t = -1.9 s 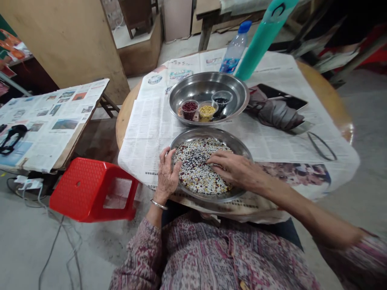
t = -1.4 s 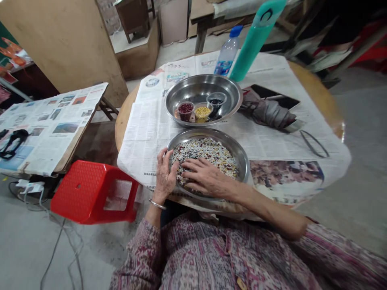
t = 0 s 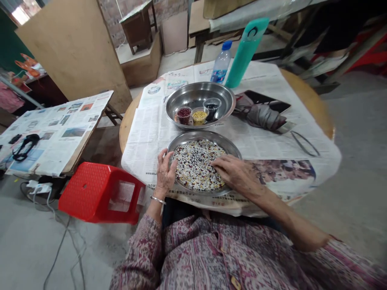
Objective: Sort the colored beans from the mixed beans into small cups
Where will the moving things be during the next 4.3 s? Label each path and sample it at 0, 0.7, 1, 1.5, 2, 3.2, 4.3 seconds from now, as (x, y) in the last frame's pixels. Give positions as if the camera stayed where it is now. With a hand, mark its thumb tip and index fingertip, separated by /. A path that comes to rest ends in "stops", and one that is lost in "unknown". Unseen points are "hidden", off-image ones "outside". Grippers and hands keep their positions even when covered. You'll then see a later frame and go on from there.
left hand: (175, 161)/(175, 154) (175, 162)/(175, 155) (175, 162)/(176, 155) (175, 162)/(176, 156) (171, 170)/(176, 156) (216, 157)/(218, 154) (208, 164)/(209, 156)
right hand: (215, 166)/(211, 169) (213, 168)/(212, 168) (221, 168)/(213, 167) (218, 169)/(214, 169) (220, 167)/(216, 165) (229, 162)/(225, 156) (229, 160)/(225, 155)

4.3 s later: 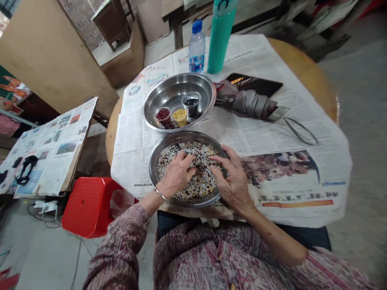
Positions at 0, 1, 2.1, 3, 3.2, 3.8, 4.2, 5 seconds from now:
left hand: (194, 169)/(194, 160) (187, 177)/(178, 160) (189, 155)/(185, 156) (172, 159)/(168, 157) (187, 172)/(179, 156) (207, 161)/(208, 155) (188, 173)/(177, 163) (205, 185)/(205, 164)
right hand: (212, 166)/(208, 159) (219, 162)/(210, 155) (222, 161)/(216, 149) (220, 162)/(215, 151) (220, 162)/(214, 151) stops

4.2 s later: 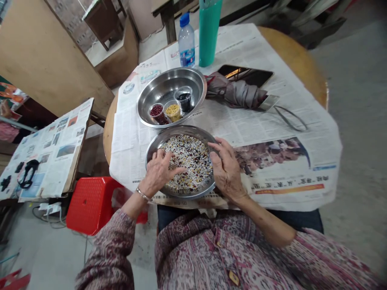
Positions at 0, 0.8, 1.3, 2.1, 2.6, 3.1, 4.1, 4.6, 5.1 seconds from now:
left hand: (184, 167)/(173, 158) (201, 177)/(200, 157) (187, 160)/(181, 141) (190, 178)/(187, 152) (210, 181)/(210, 156) (198, 171)/(191, 146) (202, 153)/(207, 150) (180, 175)/(184, 175) (194, 172)/(196, 155)

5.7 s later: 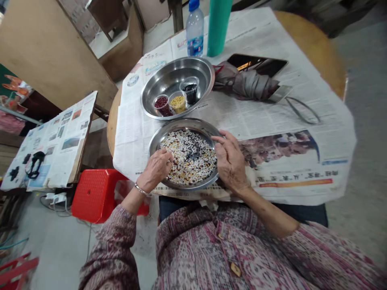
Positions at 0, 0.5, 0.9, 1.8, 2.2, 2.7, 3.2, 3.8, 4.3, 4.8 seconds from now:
left hand: (168, 162)/(174, 162) (189, 160)/(194, 160) (168, 163)/(174, 163) (183, 155)/(189, 156) (188, 157)/(191, 145) (183, 148)/(187, 149) (183, 150)/(175, 136) (167, 164)/(175, 163) (159, 162)/(165, 162) (154, 143)/(156, 140)
right hand: (218, 145)/(209, 139) (217, 144)/(209, 140) (217, 145)/(209, 140) (216, 145)/(208, 141) (216, 146)/(209, 141) (216, 146)/(209, 141) (215, 146)/(209, 142) (213, 148)/(208, 143) (200, 164)/(196, 164) (192, 162)/(180, 160)

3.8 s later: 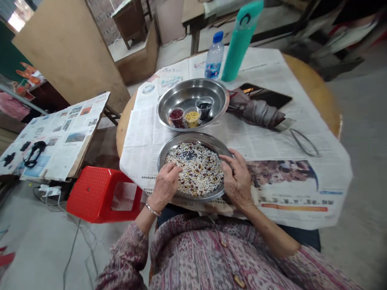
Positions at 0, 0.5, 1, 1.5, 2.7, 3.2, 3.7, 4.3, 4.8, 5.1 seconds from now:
left hand: (177, 171)/(184, 171) (168, 168)/(174, 169) (165, 149)/(167, 147) stops
right hand: (224, 163)/(218, 157) (210, 176)/(205, 176) (200, 173)/(188, 169) (187, 162)/(183, 163) (195, 163)/(192, 161) (185, 157)/(181, 157) (185, 182)/(185, 182) (185, 174)/(184, 176) (195, 167)/(186, 166) (176, 172)/(173, 165)

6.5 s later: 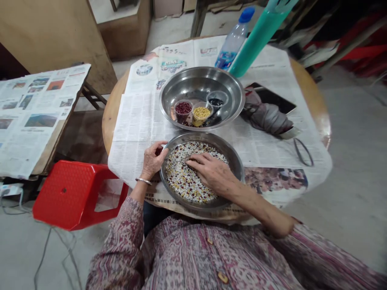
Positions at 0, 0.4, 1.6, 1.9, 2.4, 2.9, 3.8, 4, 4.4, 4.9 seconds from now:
right hand: (196, 169)/(186, 164) (195, 181)/(190, 182) (210, 161)/(204, 158) (176, 169)/(174, 154) (209, 153)/(199, 149) (202, 184)/(194, 184) (198, 165)/(192, 166) (176, 177)/(174, 176) (201, 150)/(196, 148) (199, 178)/(197, 182)

